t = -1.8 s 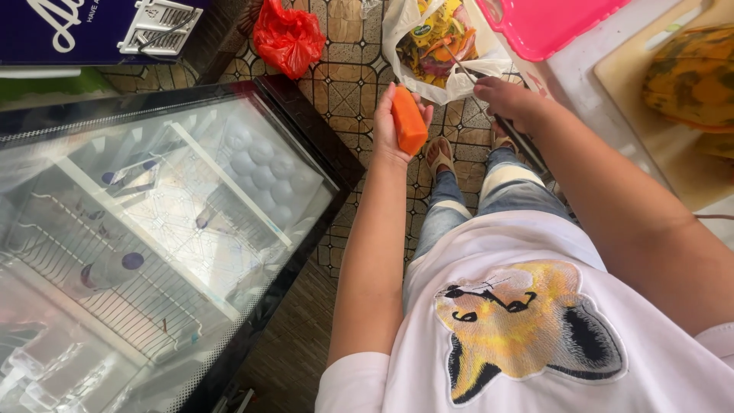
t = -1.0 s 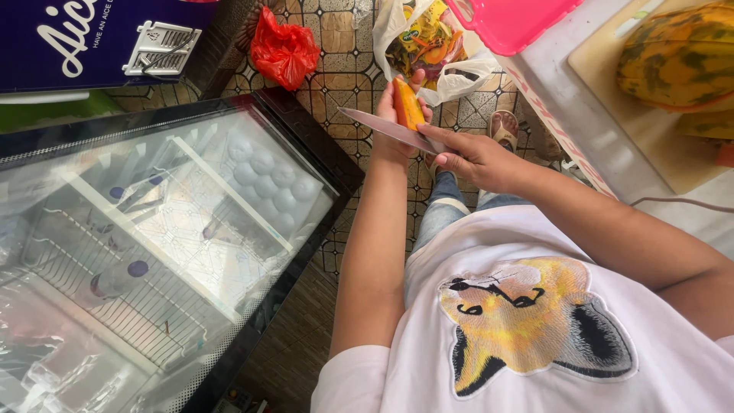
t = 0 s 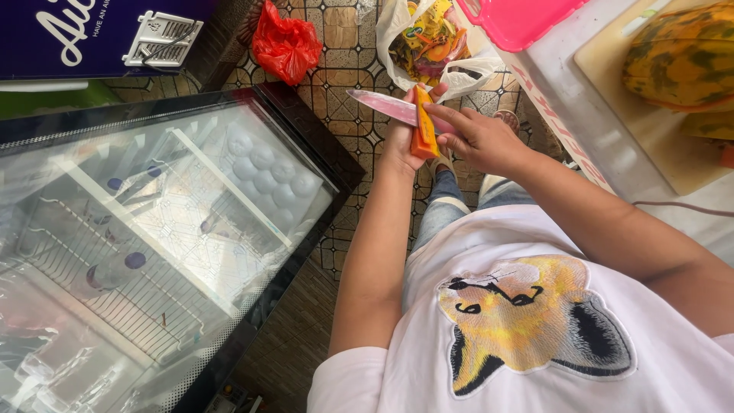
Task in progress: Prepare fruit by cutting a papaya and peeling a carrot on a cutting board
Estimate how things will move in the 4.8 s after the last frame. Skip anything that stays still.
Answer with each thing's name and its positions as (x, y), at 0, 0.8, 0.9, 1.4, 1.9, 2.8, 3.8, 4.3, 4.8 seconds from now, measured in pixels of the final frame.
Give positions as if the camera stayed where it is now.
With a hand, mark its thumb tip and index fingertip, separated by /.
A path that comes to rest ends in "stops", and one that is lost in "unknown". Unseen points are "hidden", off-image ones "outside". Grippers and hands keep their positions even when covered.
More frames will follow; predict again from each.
kitchen knife with black handle: (413, 114) (431, 121) (439, 118) (457, 112) (397, 170) (390, 152) (393, 125) (435, 116) (445, 88)
orange papaya wedge: (423, 126) (406, 154) (402, 161) (383, 158) (387, 139) (386, 136) (395, 156) (395, 163) (378, 210)
narrow strip of papaya peel: (427, 124) (440, 96) (451, 84) hidden hidden hidden hidden hidden hidden
wide strip of papaya peel: hidden hidden hidden hidden hidden (395, 135) (412, 149) (445, 108) (433, 80)
left hand: (410, 90)/(422, 89) (396, 123)/(411, 119) (391, 132)/(403, 128) (367, 135)/(379, 131) (374, 115)/(385, 114) (365, 108)/(379, 102) (388, 109)/(403, 111) (386, 129)/(403, 127) (367, 183)/(379, 181)
right hand: (439, 136)/(428, 105) (428, 114)/(422, 106) (433, 106)/(431, 107) (416, 79)/(415, 76) (421, 178)/(400, 148) (416, 163)/(397, 133) (421, 142)/(407, 109) (440, 116)/(428, 103) (442, 68)/(437, 94)

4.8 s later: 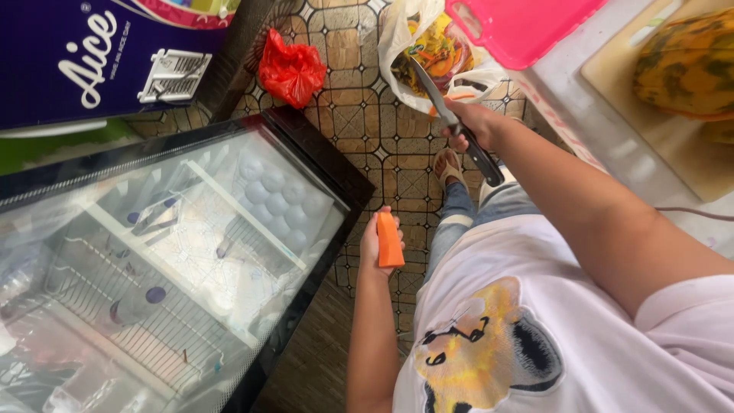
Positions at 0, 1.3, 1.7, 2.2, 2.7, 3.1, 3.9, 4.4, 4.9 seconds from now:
kitchen knife with black handle: (448, 117) outside outside outside outside outside (433, 171) (414, 165) (412, 156)
orange papaya wedge: (389, 240) outside outside outside outside outside hidden hidden hidden
orange papaya wedge: hidden outside (716, 125) (684, 141) (665, 151) (580, 172) (427, 127) (413, 126) (410, 135)
left hand: (377, 214)/(388, 211) (718, 180)/outside (694, 144)/(722, 103) (659, 143)/(693, 117) (664, 161)/(674, 136) (584, 166)/(547, 138) (416, 111)/(433, 116) (401, 114)/(419, 114) (395, 118)/(414, 118)
right hand: (443, 98)/(441, 122) outside outside outside outside outside (454, 194)/(445, 146) (438, 187)/(427, 148) (440, 178)/(427, 146)

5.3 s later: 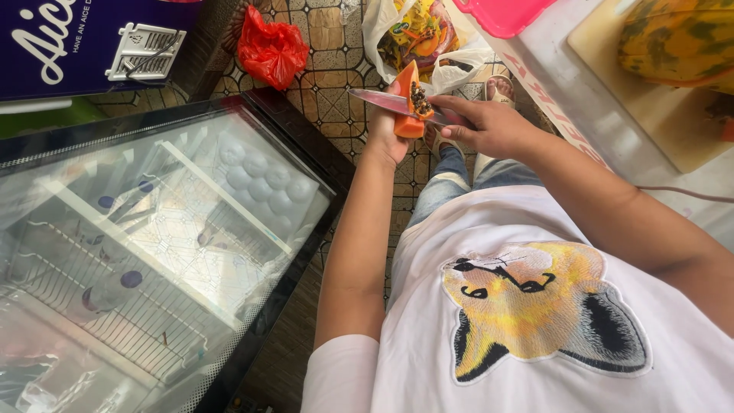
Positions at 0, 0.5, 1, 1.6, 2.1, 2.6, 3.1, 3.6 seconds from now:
kitchen knife with black handle: (413, 108) (412, 97) (417, 72) (468, 91) (471, 88) (391, 137) (400, 133) (409, 120)
orange papaya wedge: (408, 101) (407, 103) (410, 104) (384, 108) (389, 106) (393, 102) (397, 102) (415, 117)
strip of papaya pulp with seeds: (421, 101) (422, 99) (430, 81) hidden hidden hidden hidden hidden
left hand: (394, 82)/(411, 84) (395, 83)/(413, 89) (400, 84)/(412, 83) (370, 81)/(388, 83) (378, 79)/(390, 71) (378, 74)/(394, 80) (380, 75)/(395, 78) (399, 83)/(427, 99)
right hand: (443, 133)/(429, 101) (439, 117)/(430, 94) (437, 90)/(435, 74) (445, 70)/(445, 38) (451, 70)/(450, 44) (421, 153)/(405, 118) (429, 151)/(412, 118) (437, 145)/(423, 111)

